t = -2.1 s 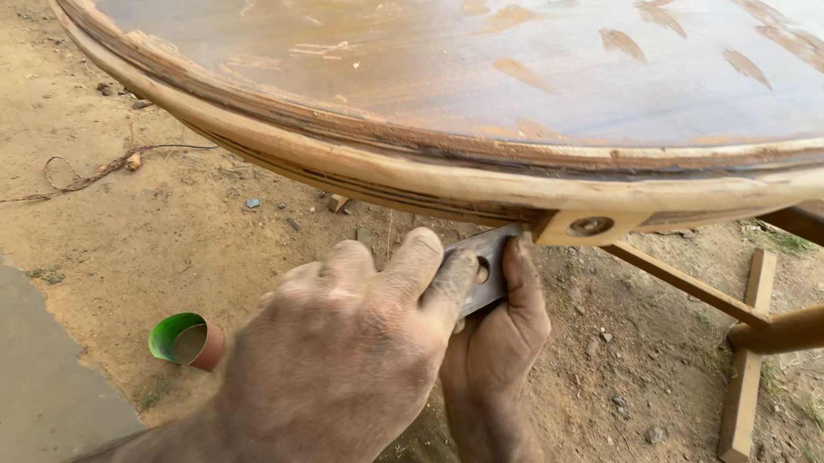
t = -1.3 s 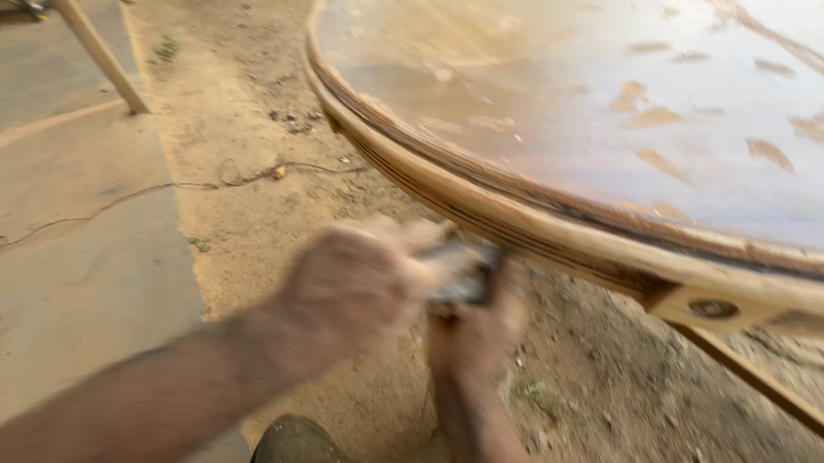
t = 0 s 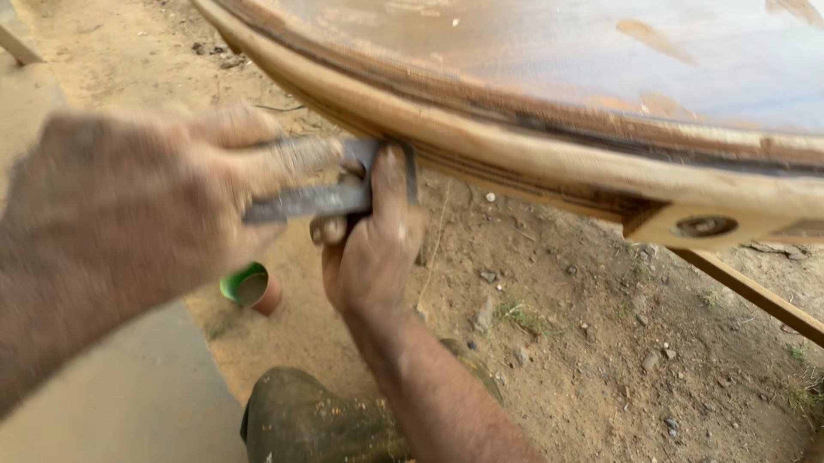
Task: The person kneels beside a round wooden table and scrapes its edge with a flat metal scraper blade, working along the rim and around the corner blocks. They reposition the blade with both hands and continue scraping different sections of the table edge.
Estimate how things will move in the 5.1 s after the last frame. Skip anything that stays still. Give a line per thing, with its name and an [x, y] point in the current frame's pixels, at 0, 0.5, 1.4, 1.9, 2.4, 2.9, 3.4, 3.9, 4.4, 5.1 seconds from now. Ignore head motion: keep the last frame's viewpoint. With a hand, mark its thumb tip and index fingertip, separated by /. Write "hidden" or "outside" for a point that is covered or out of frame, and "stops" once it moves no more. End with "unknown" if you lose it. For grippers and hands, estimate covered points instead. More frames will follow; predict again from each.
flat slotted metal scraper blade: [309, 183] [416, 221] [461, 225] [403, 220] [455, 238] [411, 226] [417, 230] [300, 155] [367, 337] [322, 235]
left hand: [267, 228]/[286, 170] [391, 269]/[426, 197] [428, 243]/[464, 194] [374, 241]/[406, 181] [418, 278]/[454, 206] [379, 270]/[416, 199] [377, 241]/[421, 197] [267, 196]/[291, 134] [389, 313]/[387, 259] [382, 226]/[401, 213]
right hand: [398, 156]/[360, 169] [513, 205]/[466, 216] [560, 208]/[498, 217] [490, 192]/[456, 200] [553, 216]/[500, 227] [496, 208]/[472, 211] [509, 216]/[485, 212] [378, 134]/[352, 145] [410, 226]/[384, 240] [451, 218]/[462, 235]

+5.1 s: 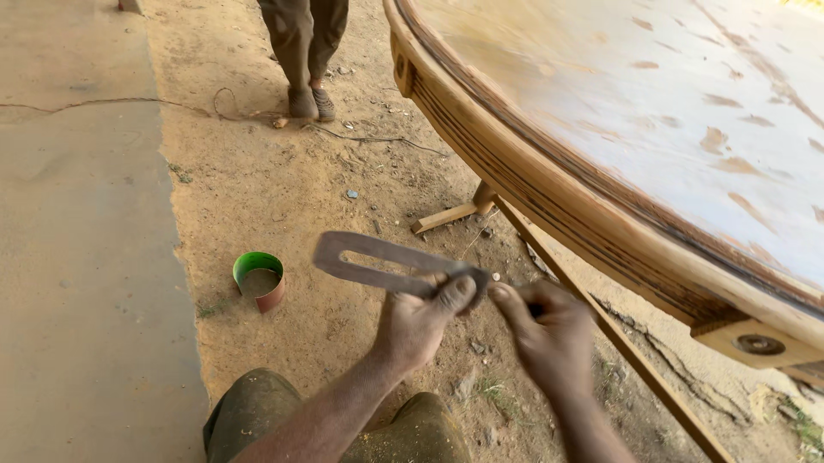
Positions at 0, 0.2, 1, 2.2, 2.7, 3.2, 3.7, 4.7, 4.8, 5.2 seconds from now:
flat slotted metal scraper blade: [397, 268] [380, 191] [450, 195] [397, 79] [433, 86] [562, 238] [424, 133] [549, 252] [457, 181] [450, 160]
left hand: [457, 279]/[467, 273] [442, 194]/[448, 191] [483, 157]/[474, 143] [429, 77]/[425, 80] [443, 91]/[436, 85] [533, 190]/[542, 181] [457, 121]/[454, 116] [517, 192]/[522, 184] [476, 164]/[477, 160] [468, 144]/[467, 133]
right hand: [505, 292]/[508, 309] [669, 222]/[672, 227] [592, 79]/[612, 80] [600, 71]/[607, 67] [612, 70]/[605, 75] [604, 71]/[601, 75] [605, 75]/[607, 77] [591, 76]/[596, 74] stops

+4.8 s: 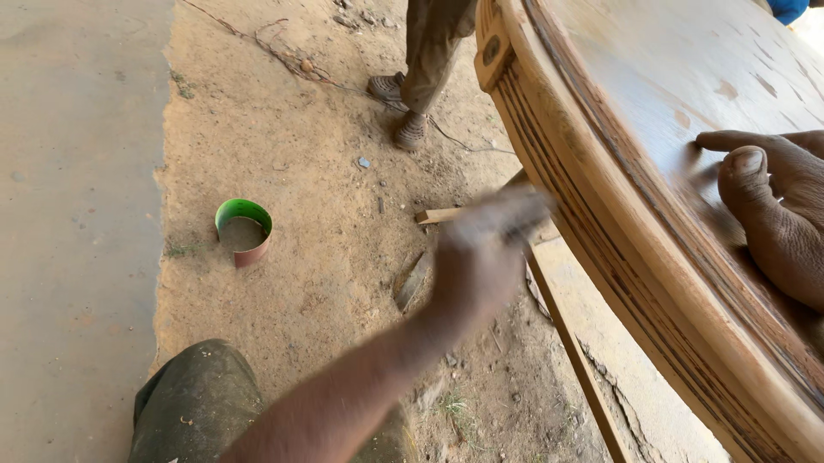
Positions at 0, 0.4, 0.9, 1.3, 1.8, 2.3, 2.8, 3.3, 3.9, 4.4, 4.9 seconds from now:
flat slotted metal scraper blade: [505, 216] [505, 192] [435, 103] [455, 109] [511, 165] [469, 104] [460, 107] [483, 165] [460, 109] [490, 173] [431, 60]
left hand: [535, 207]/[534, 199] [535, 183]/[534, 165] [501, 128]/[491, 137] [502, 115]/[497, 113] [533, 160]/[523, 153] [510, 117]/[502, 110] [508, 122]/[490, 120] [522, 156]/[511, 160] [508, 122]/[496, 124] [529, 159]/[512, 156] [486, 85]/[471, 98]
right hand: [718, 151]/[706, 140] [713, 151]/[705, 141] [722, 160]/[717, 145] [720, 160]/[707, 147] [707, 159]/[698, 147] [712, 162]/[701, 146] [717, 160]/[708, 145] [704, 172]/[694, 150] [704, 169]/[695, 145] [684, 169]/[679, 148] [704, 165]/[694, 142]

